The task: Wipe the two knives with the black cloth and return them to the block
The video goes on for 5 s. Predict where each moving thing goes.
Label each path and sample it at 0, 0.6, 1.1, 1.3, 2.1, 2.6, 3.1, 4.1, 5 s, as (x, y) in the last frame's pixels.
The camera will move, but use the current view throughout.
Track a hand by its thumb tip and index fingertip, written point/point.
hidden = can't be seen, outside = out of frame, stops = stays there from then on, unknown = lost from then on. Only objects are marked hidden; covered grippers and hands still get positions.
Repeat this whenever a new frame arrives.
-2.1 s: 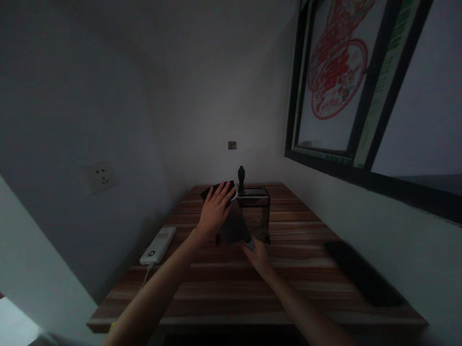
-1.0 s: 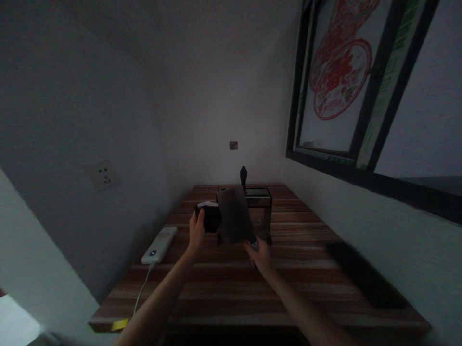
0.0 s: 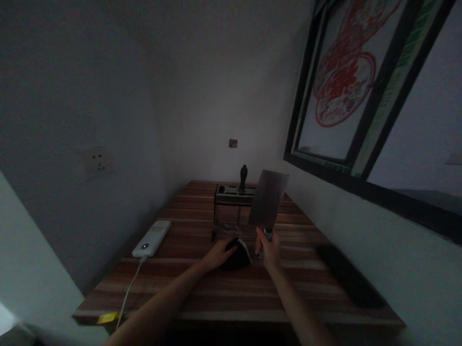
steel cleaver: (267, 205) (291, 183) (295, 154) (295, 149) (287, 110) (266, 135) (267, 142) (256, 159) (256, 170)
left hand: (237, 248)/(240, 239) (237, 249)/(240, 239) (237, 249)/(240, 239) (237, 250)/(240, 240) (236, 250)/(240, 240) (236, 250)/(242, 241) (231, 244)/(237, 239) (218, 225)/(214, 212) (217, 224)/(213, 213)
right hand: (258, 229)/(261, 237) (297, 211)/(294, 217) (309, 169)/(311, 170) (307, 164)/(312, 156) (324, 80)/(301, 99) (267, 107)/(272, 112) (267, 108)/(276, 108) (265, 130)/(271, 126) (259, 148)/(264, 145)

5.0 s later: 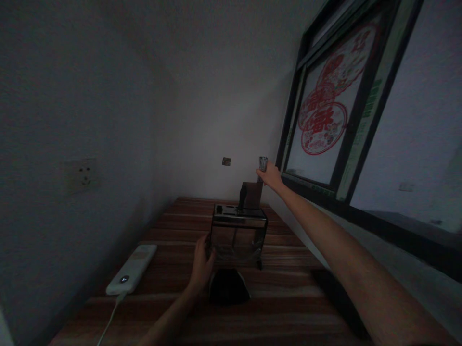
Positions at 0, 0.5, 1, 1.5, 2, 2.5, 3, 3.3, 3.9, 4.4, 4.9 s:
steel cleaver: (254, 191) (254, 198) (256, 198) stops
left hand: (212, 249)/(209, 235) (213, 248)/(208, 235) (213, 248)/(209, 234) (213, 248)/(209, 235) (213, 248)/(209, 234) (213, 248)/(209, 235) (205, 242)/(203, 232) (196, 230)/(195, 223) (217, 224)/(216, 210) stops
right hand: (257, 170)/(261, 167) (254, 184)/(258, 182) (253, 196)/(257, 193) (252, 198)/(256, 197) (253, 199)/(257, 198) (252, 199)/(256, 199) (262, 201)/(265, 197) (274, 214)/(274, 207) (267, 230)/(263, 214) (263, 227)/(259, 214) (262, 224)/(260, 213)

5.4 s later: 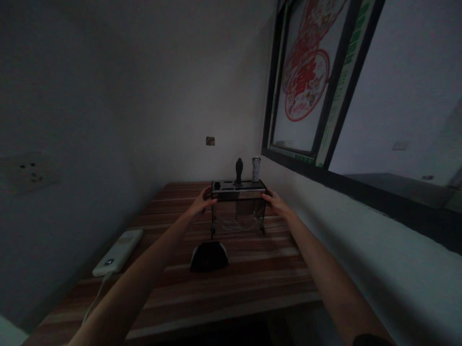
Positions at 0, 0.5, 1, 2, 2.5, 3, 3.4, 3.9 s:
steel cleaver: (256, 172) (277, 174) stops
black cloth: (209, 257) (209, 257) (209, 257) (209, 257) (208, 257) (227, 253) (268, 250) (266, 251)
knife block: (238, 207) (258, 208) stops
left hand: (216, 200)/(213, 186) (238, 202)/(233, 188) (243, 203)/(236, 189) (209, 232)/(209, 229) (202, 253)/(204, 247) (218, 246)/(220, 243) (257, 248)/(258, 241) (254, 249)/(257, 241)
right hand: (261, 195)/(259, 187) (283, 198)/(279, 194) (285, 199)/(282, 196) (246, 233)/(245, 232) (215, 252)/(218, 244) (230, 243)/(232, 236) (271, 239)/(272, 234) (275, 244)/(274, 238)

